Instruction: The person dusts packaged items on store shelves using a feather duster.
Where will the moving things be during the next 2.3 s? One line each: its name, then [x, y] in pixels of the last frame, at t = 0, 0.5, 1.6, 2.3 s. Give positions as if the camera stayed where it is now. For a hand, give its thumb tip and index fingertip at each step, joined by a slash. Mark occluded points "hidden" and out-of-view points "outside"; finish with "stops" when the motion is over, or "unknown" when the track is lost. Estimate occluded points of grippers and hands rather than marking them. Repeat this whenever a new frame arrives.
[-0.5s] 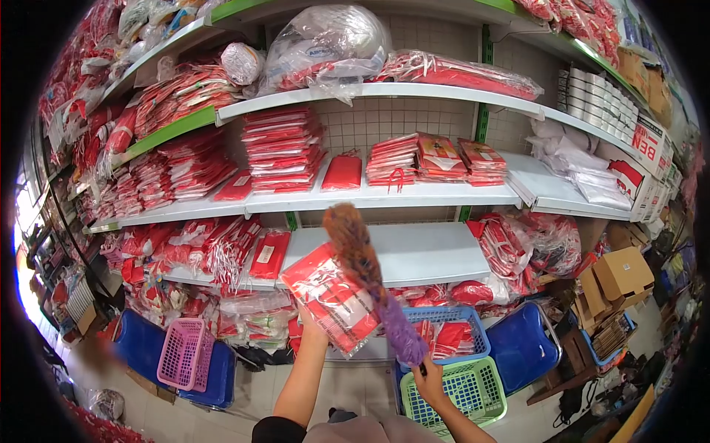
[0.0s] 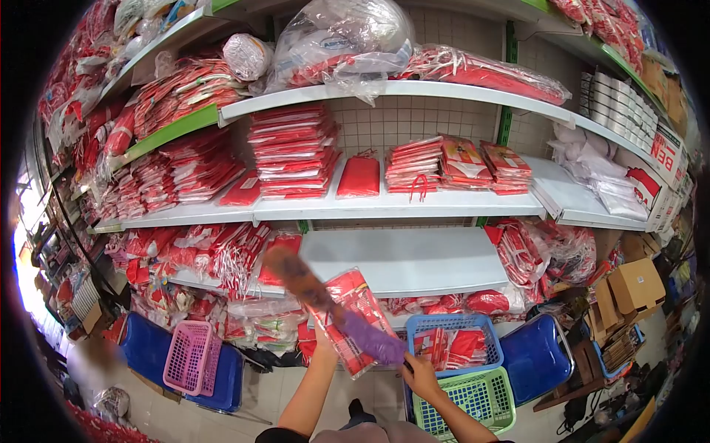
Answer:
brown and purple feather duster: [338, 315] [356, 254] stops
red and white flat packet with gold emblem: [354, 321] [336, 307] [446, 302] [505, 216]
left hand: [316, 306]/[338, 299] [317, 289]/[333, 286] [432, 299]/[434, 285] [495, 222]/[495, 197]
right hand: [402, 365]/[405, 354] [384, 303]/[385, 288] [470, 295]/[462, 283] [525, 248]/[528, 235]

